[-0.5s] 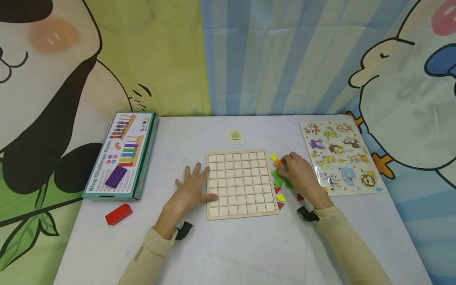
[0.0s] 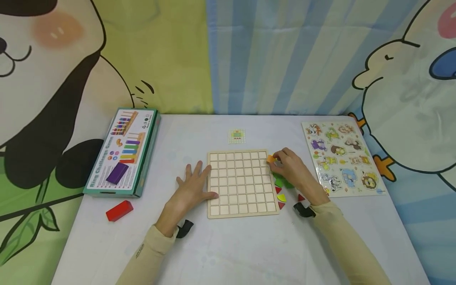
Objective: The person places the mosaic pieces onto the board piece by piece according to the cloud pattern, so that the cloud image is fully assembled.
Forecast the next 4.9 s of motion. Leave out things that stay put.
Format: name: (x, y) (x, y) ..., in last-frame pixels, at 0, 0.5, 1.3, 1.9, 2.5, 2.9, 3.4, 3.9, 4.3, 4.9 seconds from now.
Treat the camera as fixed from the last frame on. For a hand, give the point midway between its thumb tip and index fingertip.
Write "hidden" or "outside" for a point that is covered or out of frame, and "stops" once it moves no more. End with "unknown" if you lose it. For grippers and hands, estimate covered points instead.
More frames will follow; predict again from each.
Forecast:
orange square tile: (271, 159) (249, 161) (239, 163) stops
right hand: (270, 162) (250, 164) (239, 165) (246, 163) (284, 163) (299, 169) (298, 168) (279, 160) (273, 159) (274, 157)

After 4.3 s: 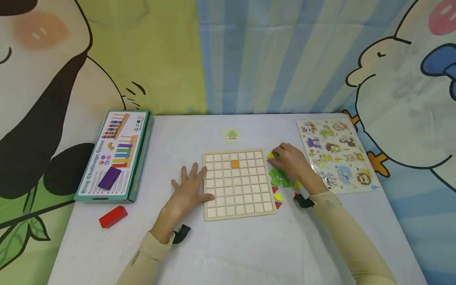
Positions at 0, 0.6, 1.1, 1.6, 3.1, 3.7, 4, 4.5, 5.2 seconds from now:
yellow quarter-circle tile: (271, 156) (272, 156) (271, 154) (253, 157) (243, 163) stops
right hand: (269, 158) (270, 157) (267, 156) (250, 159) (241, 165) (245, 164) (264, 163) (287, 166) (299, 183)

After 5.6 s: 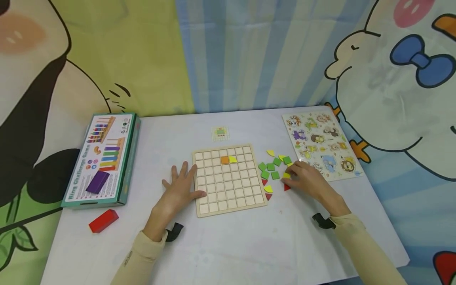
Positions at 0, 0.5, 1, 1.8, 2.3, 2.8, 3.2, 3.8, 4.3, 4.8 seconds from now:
yellow quarter-circle tile: (286, 176) (286, 174) (286, 173) (284, 172) (278, 167) (259, 165) (245, 166) stops
right hand: (283, 179) (284, 177) (282, 175) (281, 175) (276, 170) (256, 167) (242, 168) (239, 170) (239, 169) (250, 166)

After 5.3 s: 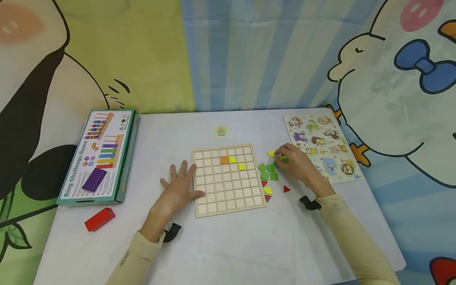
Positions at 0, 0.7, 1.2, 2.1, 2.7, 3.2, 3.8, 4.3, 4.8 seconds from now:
yellow quarter-circle tile: hidden (282, 158) (280, 159) (278, 156) (281, 158) (282, 160) (276, 161) (259, 165) (249, 170)
right hand: (273, 159) (281, 162) (279, 160) (276, 158) (280, 161) (280, 161) (274, 161) (257, 166) (247, 171)

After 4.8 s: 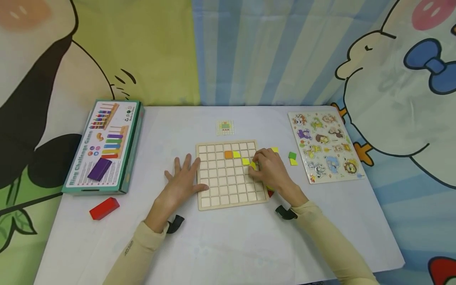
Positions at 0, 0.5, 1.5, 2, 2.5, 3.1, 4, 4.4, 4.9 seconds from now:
green square tile: (292, 156) (292, 156) (292, 156) (292, 156) (292, 156) (292, 156) (292, 156) (281, 152) (246, 158)
right hand: (251, 166) (247, 168) (243, 171) (243, 172) (250, 168) (286, 156) (290, 156) (279, 152) (244, 160)

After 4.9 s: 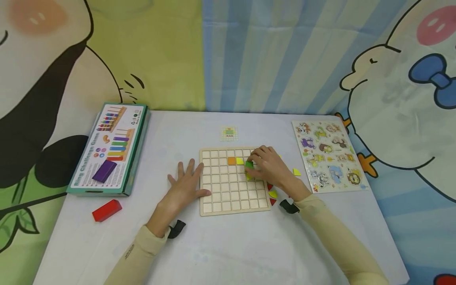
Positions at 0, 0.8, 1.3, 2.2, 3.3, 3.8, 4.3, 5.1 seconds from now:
green square tile: (249, 165) (241, 168) stops
green square tile: (276, 165) (276, 165) (277, 165) (277, 165) (276, 164) (267, 165) (242, 176) (242, 176)
right hand: (247, 166) (238, 169) (243, 169) (274, 166) (274, 165) (266, 168) (242, 177) (247, 176)

